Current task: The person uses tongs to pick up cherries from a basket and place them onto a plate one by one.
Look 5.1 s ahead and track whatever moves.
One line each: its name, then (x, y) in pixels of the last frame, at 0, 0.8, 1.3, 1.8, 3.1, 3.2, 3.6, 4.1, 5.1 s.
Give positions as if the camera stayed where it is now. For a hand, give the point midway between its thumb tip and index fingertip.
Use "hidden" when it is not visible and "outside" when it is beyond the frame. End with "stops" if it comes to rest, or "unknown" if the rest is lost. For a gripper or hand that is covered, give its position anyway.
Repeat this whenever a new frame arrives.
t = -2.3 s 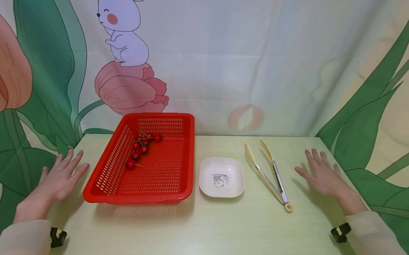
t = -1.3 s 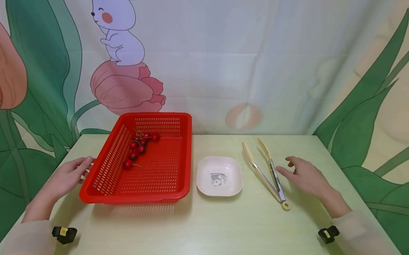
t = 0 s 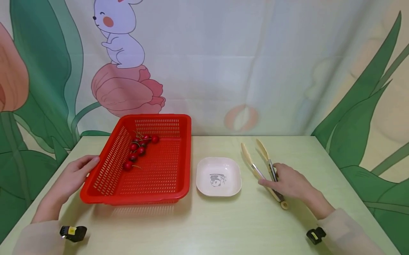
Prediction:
metal tongs with cream tips: (265, 172) (264, 171) (262, 168) (260, 159) (227, 138) (222, 139) (201, 139) (184, 141) (155, 152)
right hand: (256, 174) (254, 169) (252, 167) (254, 156) (224, 144) (221, 143) (204, 145) (191, 146) (165, 154)

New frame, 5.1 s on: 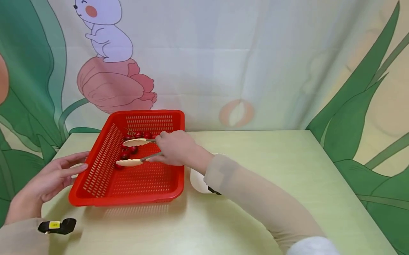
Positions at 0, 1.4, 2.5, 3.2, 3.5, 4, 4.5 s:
metal tongs with cream tips: (147, 150) (138, 167) (137, 161) (152, 152) (165, 145) (178, 141) (191, 142)
red cherry with stem: (119, 166) (119, 172) (114, 163) (125, 151) (138, 141) (153, 136) (168, 136)
right hand: (158, 152) (151, 166) (152, 160) (165, 154) (173, 148) (184, 144) (197, 145)

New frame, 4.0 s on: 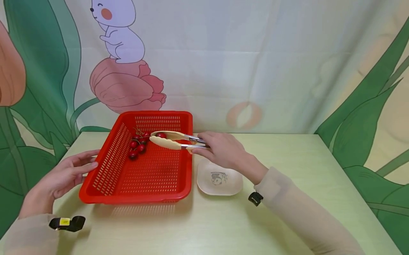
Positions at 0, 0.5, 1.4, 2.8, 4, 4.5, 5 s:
metal tongs with cream tips: (186, 142) (199, 143) (222, 152) (233, 157) (217, 144) (200, 142) (185, 140)
red cherry with stem: (162, 136) (177, 136) (200, 144) (212, 170) stops
right hand: (192, 145) (204, 146) (224, 154) (232, 158) (218, 146) (203, 143) (191, 143)

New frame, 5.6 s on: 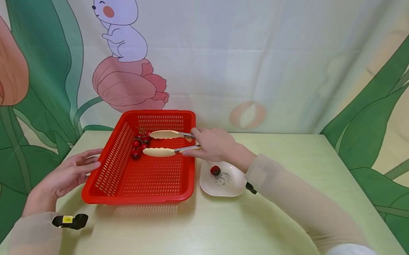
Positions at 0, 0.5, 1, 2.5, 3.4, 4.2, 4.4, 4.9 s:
metal tongs with cream tips: (180, 142) (174, 146) (162, 150) (154, 155) (151, 158) (151, 157) (150, 155) (158, 148)
red cherry with stem: (136, 154) (136, 154) (136, 154) (135, 159) (131, 162) (129, 160) (127, 158) (131, 148)
right hand: (187, 146) (179, 145) (171, 151) (162, 153) (162, 157) (163, 156) (161, 155) (169, 149)

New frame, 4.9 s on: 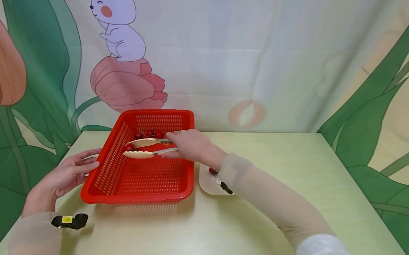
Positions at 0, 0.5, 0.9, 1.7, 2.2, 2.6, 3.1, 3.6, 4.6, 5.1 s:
metal tongs with cream tips: (157, 147) (171, 143) (179, 141) (201, 145) (221, 151) (233, 158) (237, 165) (236, 157) (220, 141) (206, 138)
red cherry with stem: (130, 148) (141, 141) (149, 138) (171, 138) (192, 144) (204, 151) (215, 166) stops
right hand: (167, 148) (179, 146) (187, 146) (207, 149) (224, 155) (233, 161) (236, 165) (236, 158) (222, 145) (210, 142)

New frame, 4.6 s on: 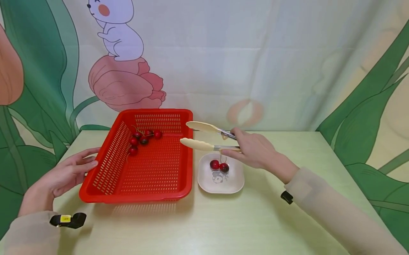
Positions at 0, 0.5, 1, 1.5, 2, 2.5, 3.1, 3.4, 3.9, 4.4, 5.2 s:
metal tongs with cream tips: (219, 140) (205, 137) (189, 138) (179, 131) (174, 134) (169, 136) (167, 136) (168, 138) (167, 137) (166, 134) (168, 129)
red cherry with stem: (158, 134) (158, 134) (158, 134) (158, 134) (158, 134) (158, 134) (158, 134) (154, 138) (152, 136) (147, 133) (147, 126)
right hand: (221, 144) (209, 141) (195, 141) (185, 134) (180, 138) (172, 139) (171, 140) (171, 140) (172, 140) (173, 139) (178, 134)

